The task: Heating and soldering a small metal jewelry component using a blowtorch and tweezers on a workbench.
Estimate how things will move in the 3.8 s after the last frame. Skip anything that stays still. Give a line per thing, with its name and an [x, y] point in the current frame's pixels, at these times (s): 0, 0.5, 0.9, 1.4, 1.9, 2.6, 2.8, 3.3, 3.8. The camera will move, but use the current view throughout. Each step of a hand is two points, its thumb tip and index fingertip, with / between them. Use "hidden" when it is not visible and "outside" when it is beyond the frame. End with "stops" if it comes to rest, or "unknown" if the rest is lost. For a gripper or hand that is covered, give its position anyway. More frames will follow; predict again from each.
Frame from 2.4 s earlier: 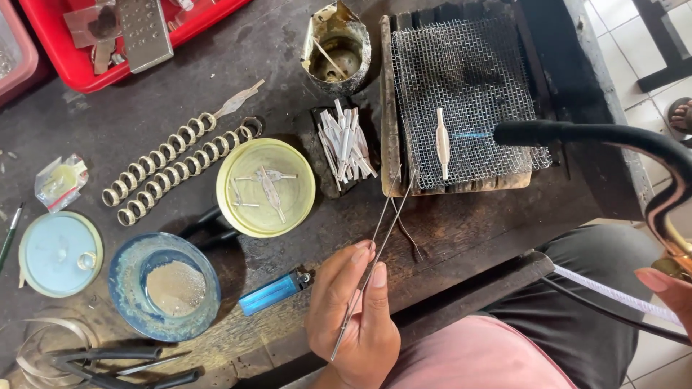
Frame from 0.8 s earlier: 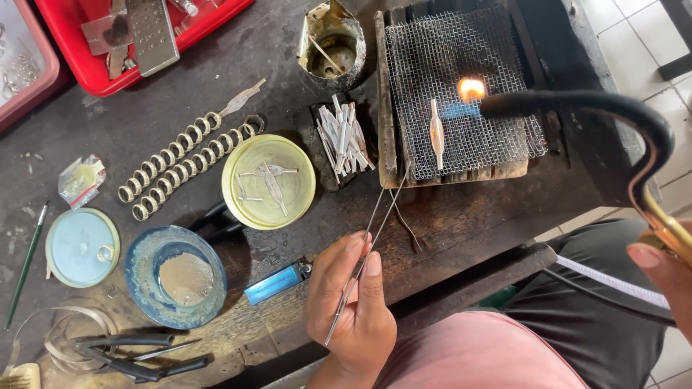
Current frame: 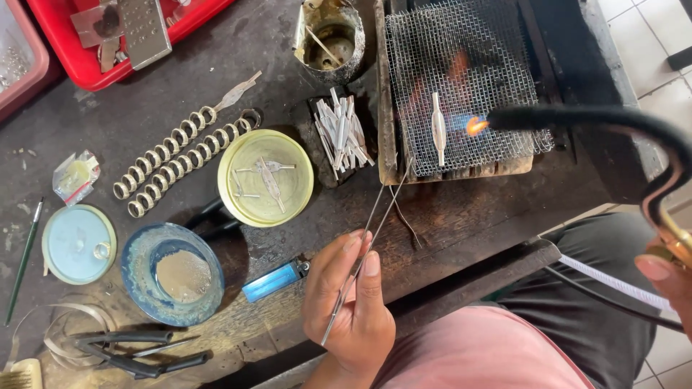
blowtorch with curved black neck and brass handle: [643, 124] [635, 106] [629, 93] [621, 75] [625, 98] [630, 138] [668, 110] [629, 131] [661, 95]
long metal tweezers: [359, 259] [304, 264] [313, 296] [362, 224] [322, 214] [334, 176] [330, 178] [327, 178] [283, 157]
thin solder wire strip: [404, 218] [404, 218] [404, 218] [404, 218] [397, 237] [406, 103] [405, 108] [402, 105] [364, 61]
left hand: [369, 258]/[358, 244] [294, 285]/[289, 263] [325, 294]/[319, 278] [386, 228]/[379, 245] [342, 222]/[348, 216] [332, 184]/[329, 179] [330, 186]/[328, 178] [325, 184]/[323, 176] [289, 158]/[286, 148]

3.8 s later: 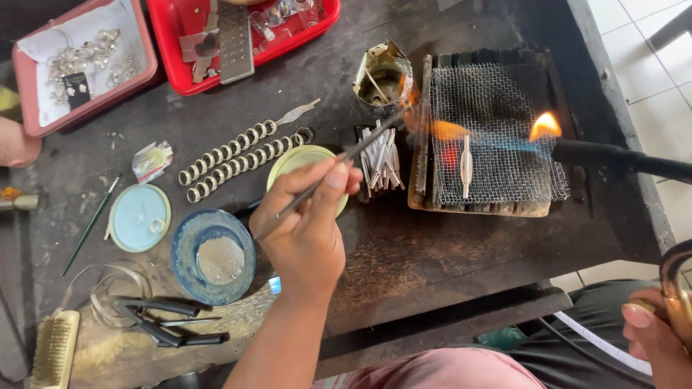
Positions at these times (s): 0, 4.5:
blowtorch with curved black neck and brass handle: [679, 171] [643, 240]
long metal tweezers: [333, 171] [360, 224]
thin solder wire strip: [408, 106] [435, 188]
left hand: [338, 172]/[337, 165] [354, 233]/[348, 226]
right hand: [632, 310]/[631, 300] [651, 349]/[673, 333]

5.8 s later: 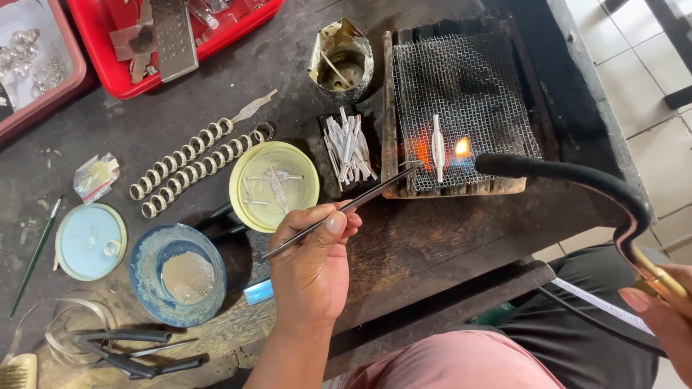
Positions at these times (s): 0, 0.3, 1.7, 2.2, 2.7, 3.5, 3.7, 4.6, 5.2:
blowtorch with curved black neck and brass handle: [608, 184] [600, 185] [615, 161] [615, 150] [616, 139] [618, 195] [611, 168] [621, 157] [628, 149]
right hand: [628, 294]/[643, 276] [628, 290]/[637, 275] [635, 277]/[641, 263] unknown

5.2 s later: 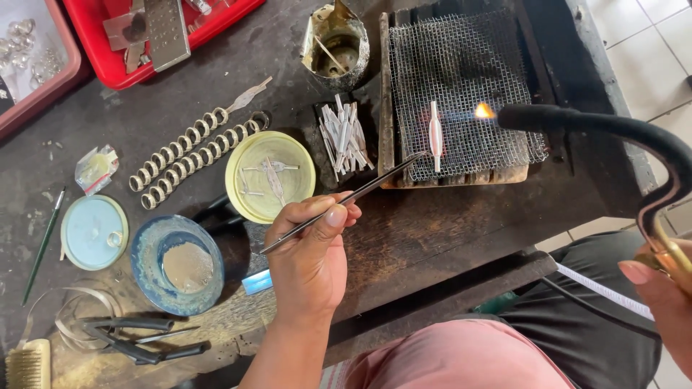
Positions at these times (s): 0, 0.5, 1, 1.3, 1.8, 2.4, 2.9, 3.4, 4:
blowtorch with curved black neck and brass handle: [644, 134] [624, 197] [668, 140] [601, 138] [606, 184] [633, 137] [600, 174] [608, 134] [637, 171]
right hand: [628, 265]/[641, 261] [627, 301]/[639, 280] [653, 290]/[671, 307] [611, 269]/[623, 260] [618, 290]/[626, 275] [619, 272]/[633, 262] [610, 283]/[617, 273] [604, 267]/[608, 261] [622, 291]/[628, 286]

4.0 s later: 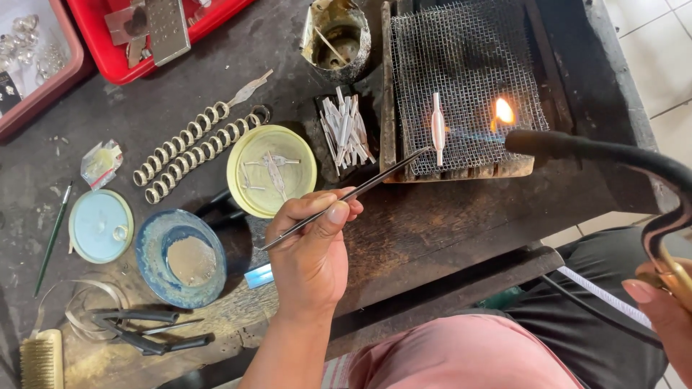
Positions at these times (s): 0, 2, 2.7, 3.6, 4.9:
blowtorch with curved black neck and brass handle: [651, 163] hidden [617, 131] [632, 127] [649, 125]
long metal tweezers: [344, 199] [339, 192] [335, 153] [339, 147] [325, 175]
thin solder wire strip: [426, 148] [418, 138] [417, 90] [422, 89] [407, 110]
left hand: [342, 213]/[328, 206] [334, 204]/[323, 199] [333, 158]/[327, 159] [337, 151]/[336, 150] [322, 185]/[313, 179]

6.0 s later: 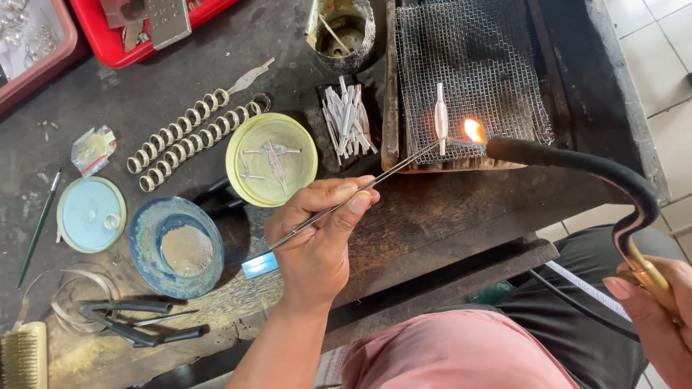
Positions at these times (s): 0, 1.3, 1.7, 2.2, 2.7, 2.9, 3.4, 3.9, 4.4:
blowtorch with curved black neck and brass handle: [616, 174] [675, 54] [633, 124] [633, 125] [656, 121] [620, 137] [655, 167] [635, 165] [638, 101]
long metal tweezers: [346, 201] [340, 134] [343, 129] [346, 129] [335, 132] [314, 146] [300, 166] [295, 168] [292, 172]
thin solder wire strip: [441, 140] [425, 68] [427, 67] [430, 68] [417, 65] [398, 76] [382, 96] [375, 99] [378, 105]
left hand: [365, 202]/[354, 198] [340, 135]/[338, 138] [343, 129]/[345, 133] [348, 129]/[348, 135] [332, 136]/[328, 138] [312, 151]/[306, 148] [300, 165]/[300, 169] [297, 167]/[294, 175] [296, 167]/[294, 172]
right hand: [613, 288]/[620, 276] [665, 249]/[677, 258] [623, 249]/[629, 244] [625, 250]/[627, 248] [628, 253]/[631, 256] [624, 256]/[634, 242] [650, 294]/[661, 288] [632, 301]/[641, 294] [627, 261]/[630, 264]

